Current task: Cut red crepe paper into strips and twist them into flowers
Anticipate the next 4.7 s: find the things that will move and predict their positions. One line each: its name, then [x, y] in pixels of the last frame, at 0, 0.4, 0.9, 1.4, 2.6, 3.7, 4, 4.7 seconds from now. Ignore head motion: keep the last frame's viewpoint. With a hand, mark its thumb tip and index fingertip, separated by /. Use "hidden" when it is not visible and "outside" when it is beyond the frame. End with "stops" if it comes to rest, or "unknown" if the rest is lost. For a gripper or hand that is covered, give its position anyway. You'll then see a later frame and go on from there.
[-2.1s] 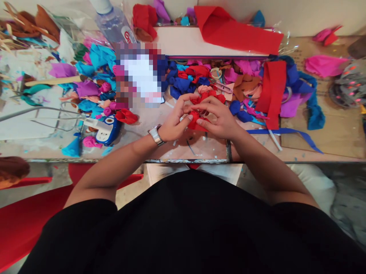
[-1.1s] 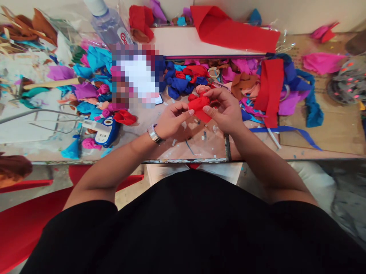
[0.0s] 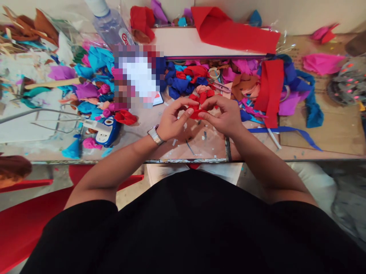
left hand: [195, 113]/[196, 105] [197, 115]/[196, 108] [195, 113]/[193, 106] [195, 110]/[194, 106] [193, 117]/[196, 94] [200, 121]/[195, 127] [202, 118]/[197, 125] [194, 116]/[193, 118]
right hand: [197, 116]/[200, 110] [197, 113]/[200, 112] [196, 118]/[199, 111] [197, 117]/[198, 111] [197, 119]/[189, 106] [195, 118]/[196, 113] [193, 121]/[195, 110] unknown

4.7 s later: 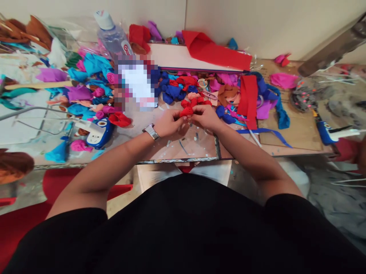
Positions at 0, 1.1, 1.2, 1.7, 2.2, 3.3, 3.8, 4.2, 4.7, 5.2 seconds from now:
red crepe paper flower: [186, 112] [183, 107] [183, 107] [184, 106] [182, 106] [182, 107] [181, 106] [182, 107] [185, 107] [186, 111]
left hand: [187, 118]/[186, 121] [184, 111]/[176, 120] [184, 111]/[176, 119] [184, 112]/[178, 119] [184, 111]/[182, 113] [188, 112]/[182, 115] [187, 111]/[183, 112] [189, 115]/[184, 114] [186, 117]/[183, 105] [184, 119]/[183, 103]

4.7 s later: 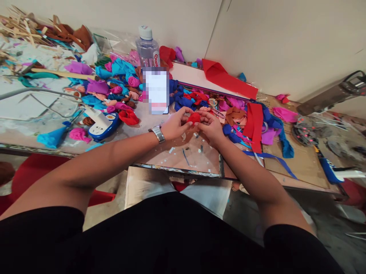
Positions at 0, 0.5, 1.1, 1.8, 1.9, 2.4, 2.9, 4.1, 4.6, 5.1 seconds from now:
red crepe paper flower: [194, 118] [195, 121] [196, 125] stops
left hand: [194, 127]/[193, 116] [192, 129]/[194, 114] [192, 127]/[195, 117] [193, 124]/[190, 126] [193, 125]/[190, 126] [196, 122]/[192, 124] stops
right hand: [193, 124]/[196, 114] [191, 128]/[193, 121] [192, 124]/[195, 123] [194, 124]/[196, 122] [195, 123]/[196, 122] [196, 122]/[194, 122] [192, 124]/[195, 122] [194, 122]/[194, 121] [195, 121]/[195, 120] [194, 122]/[194, 123]

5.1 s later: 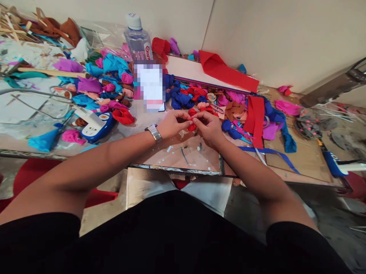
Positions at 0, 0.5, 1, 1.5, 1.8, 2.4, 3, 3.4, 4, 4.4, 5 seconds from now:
left hand: [194, 123]/[191, 123] [195, 123]/[190, 126] [197, 128]/[191, 122] [194, 126]/[190, 121] [190, 127]/[190, 124] [196, 123]/[194, 124] [195, 119]/[192, 121] [192, 114]/[191, 117] [191, 115]/[190, 120] [192, 119]/[193, 119] [194, 122]/[193, 123]

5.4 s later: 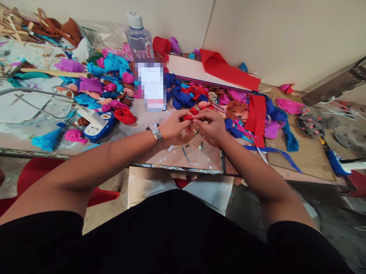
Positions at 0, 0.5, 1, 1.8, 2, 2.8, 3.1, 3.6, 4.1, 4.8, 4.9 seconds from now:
left hand: [194, 123]/[193, 124] [191, 122]/[192, 122] [198, 121]/[195, 113] [198, 119]/[194, 114] [197, 119]/[193, 115] [194, 120]/[192, 115] [194, 122]/[192, 114] [195, 123]/[192, 115] [196, 115]/[193, 115] [197, 123]/[194, 112] [197, 122]/[193, 113]

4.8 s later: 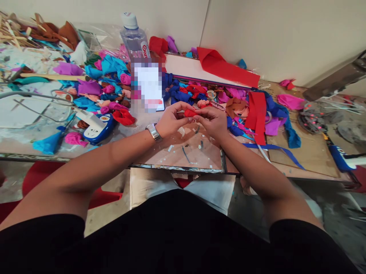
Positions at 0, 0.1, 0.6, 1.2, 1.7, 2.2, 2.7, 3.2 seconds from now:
red crepe paper flower: [190, 113] [190, 113] [191, 112] [190, 112] [191, 112] [191, 112] [195, 108] [197, 117]
left hand: [196, 122]/[192, 111] [196, 122]/[192, 112] [196, 117]/[192, 110] [194, 117]/[192, 110] [194, 119]/[193, 107] [197, 118]/[195, 116] [194, 114]/[193, 113] [196, 122]/[194, 117]
right hand: [193, 117]/[193, 113] [193, 117]/[193, 114] [194, 116]/[194, 113] [194, 116]/[195, 113] [194, 116]/[196, 114] [198, 117]/[195, 118] [196, 122]/[194, 122] [190, 124]/[194, 111]

